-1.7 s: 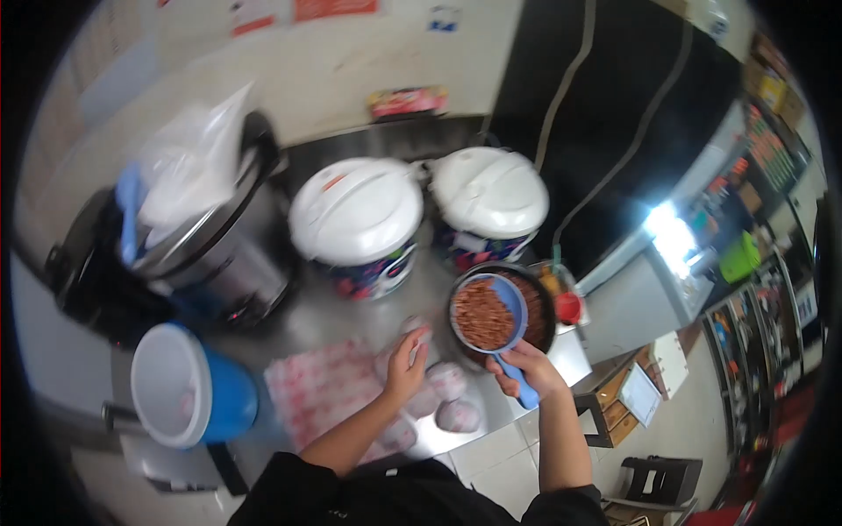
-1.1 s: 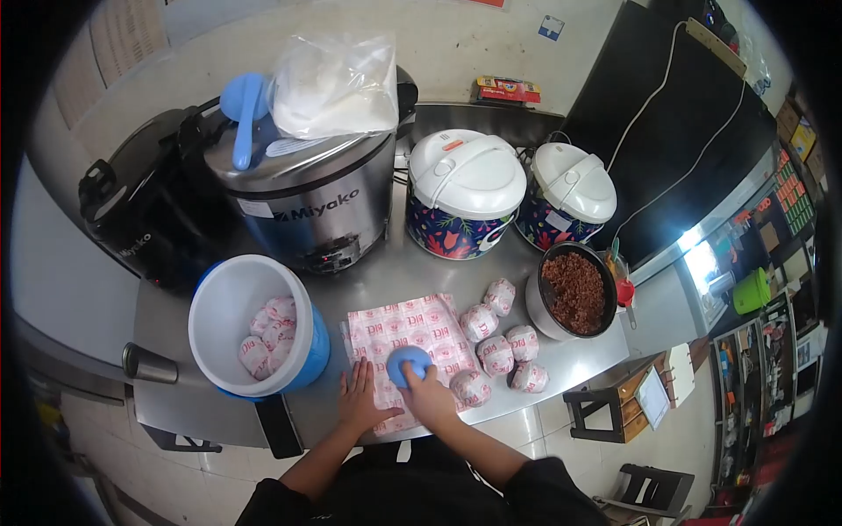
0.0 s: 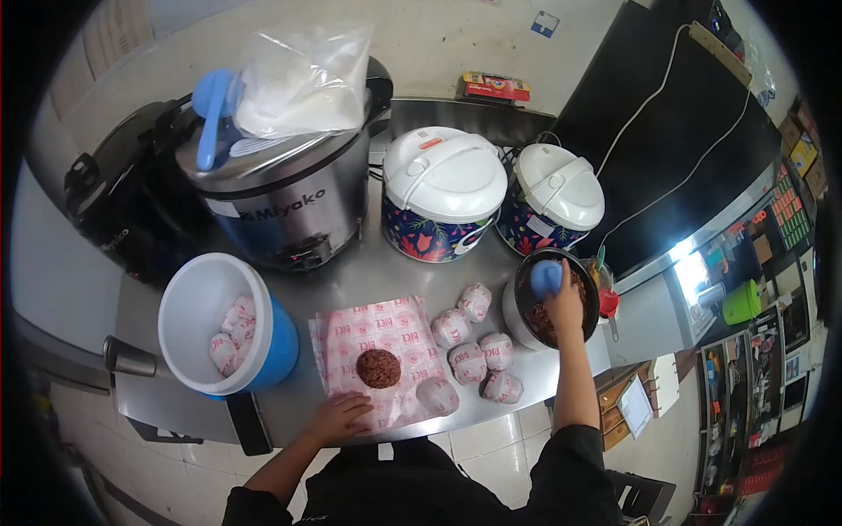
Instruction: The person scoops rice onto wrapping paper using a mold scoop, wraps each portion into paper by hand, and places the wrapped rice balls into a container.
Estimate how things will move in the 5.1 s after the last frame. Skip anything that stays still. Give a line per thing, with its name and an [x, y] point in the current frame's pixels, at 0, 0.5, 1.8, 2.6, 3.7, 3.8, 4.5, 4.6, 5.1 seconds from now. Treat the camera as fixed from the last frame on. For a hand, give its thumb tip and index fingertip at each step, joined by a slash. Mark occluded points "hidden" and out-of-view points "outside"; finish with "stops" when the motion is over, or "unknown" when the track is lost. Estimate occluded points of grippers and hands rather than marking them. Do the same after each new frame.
blue rice mold scoop: [546, 279] [536, 303] stops
pink printed rice wrapper: [378, 360] [381, 359] [376, 377] [374, 366] [378, 387] [378, 390] [375, 382] [377, 382] [381, 387]
paper-wrapped rice ball: [437, 396] [436, 354] [452, 330] stops
left hand: [367, 430]/[371, 410] [367, 425]/[369, 414] [331, 404]/[333, 406] [369, 403]/[381, 390] [347, 414]/[351, 407] [348, 415]/[353, 406] [350, 373]/[352, 363] [352, 381]/[354, 371] [362, 401]/[364, 395]
right hand: [544, 294]/[563, 263] [430, 363]/[435, 332] [431, 396]/[426, 393] [404, 345]/[397, 326] [414, 409]/[406, 401] [413, 409]/[405, 400] [401, 374]/[398, 361] [401, 380]/[398, 371] [393, 388]/[401, 380]

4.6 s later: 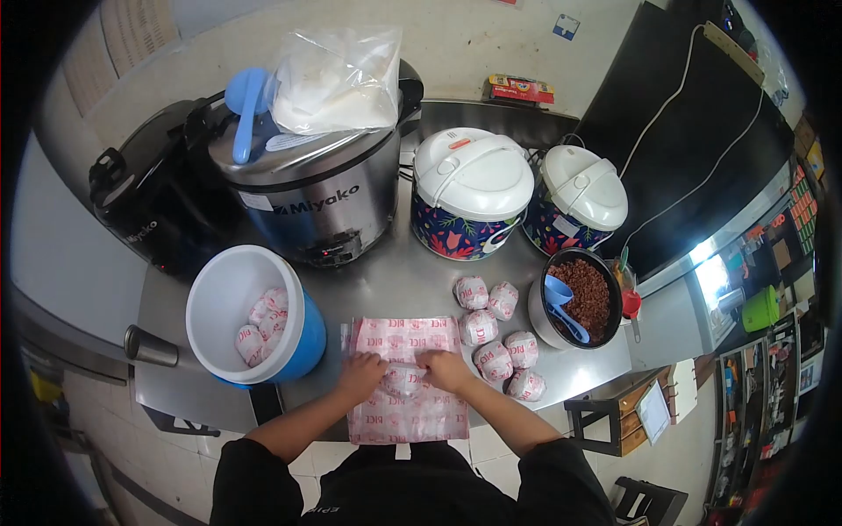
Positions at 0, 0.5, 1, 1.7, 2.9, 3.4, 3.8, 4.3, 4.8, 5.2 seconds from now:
pink printed rice wrapper: [403, 376] [406, 381] [426, 374] [430, 391] [462, 403] stops
paper-wrapped rice ball: [471, 292] [471, 292] [471, 292] [471, 292] [471, 292] [471, 292] [471, 292] [471, 292] [465, 288] [239, 319]
paper-wrapped rice ball: [493, 362] [493, 362] [493, 362] [493, 362] [425, 378] [159, 400] [239, 287] hidden hidden hidden
paper-wrapped rice ball: [526, 385] [526, 385] [526, 385] [526, 385] [526, 363] [241, 316] [272, 339] hidden hidden hidden
left hand: [377, 375]/[381, 366] [387, 395]/[389, 389] [416, 379]/[405, 363] [418, 377]/[423, 372] [420, 403]/[435, 349] [125, 410]/[138, 367] [235, 309]/[232, 266] [243, 317]/[242, 295] [263, 331]/[269, 298] [254, 335]/[258, 308]
right hand: [426, 375]/[424, 366] [419, 382]/[427, 375] [422, 376]/[439, 363] [432, 371]/[441, 372] [522, 373]/[527, 344] [240, 330]/[243, 294] [257, 345]/[271, 321] [265, 334]/[268, 315] [463, 303]/[469, 274] [263, 338]/[232, 299]

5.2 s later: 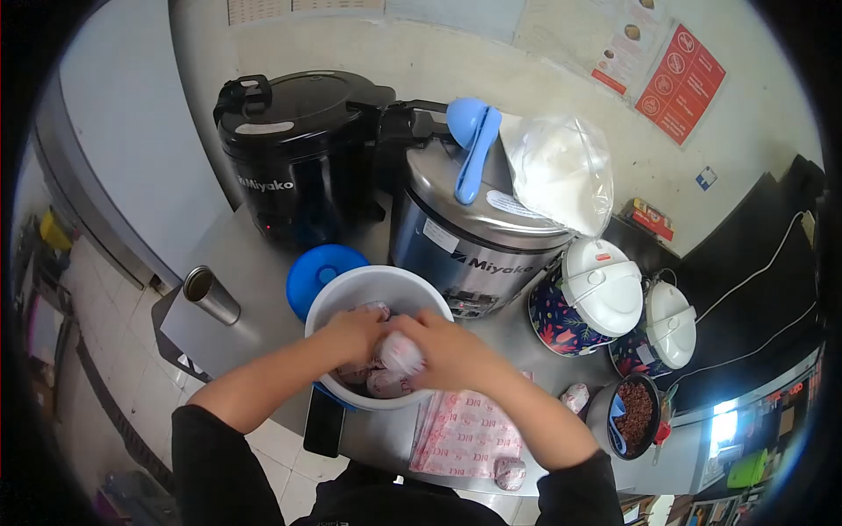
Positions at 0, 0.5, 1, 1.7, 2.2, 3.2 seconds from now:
pink printed rice wrapper: [509, 472] [509, 472] [509, 472] [509, 472] [509, 472] [393, 345]
paper-wrapped rice ball: [550, 414] [550, 414] [546, 413] [354, 364] hidden hidden
paper-wrapped rice ball: [578, 439] [578, 439] [578, 439] [578, 439] [572, 436] [386, 382]
left hand: [373, 357]/[387, 333] [357, 369]/[380, 348] [379, 346]/[388, 331] [346, 295]/[344, 271] [369, 317]/[372, 302] [368, 313]/[369, 299]
right hand: [419, 379]/[396, 328] [399, 345]/[405, 321] [541, 416]/[560, 393] [349, 374]/[332, 343] [558, 445]/[585, 433] [402, 375]/[406, 336]

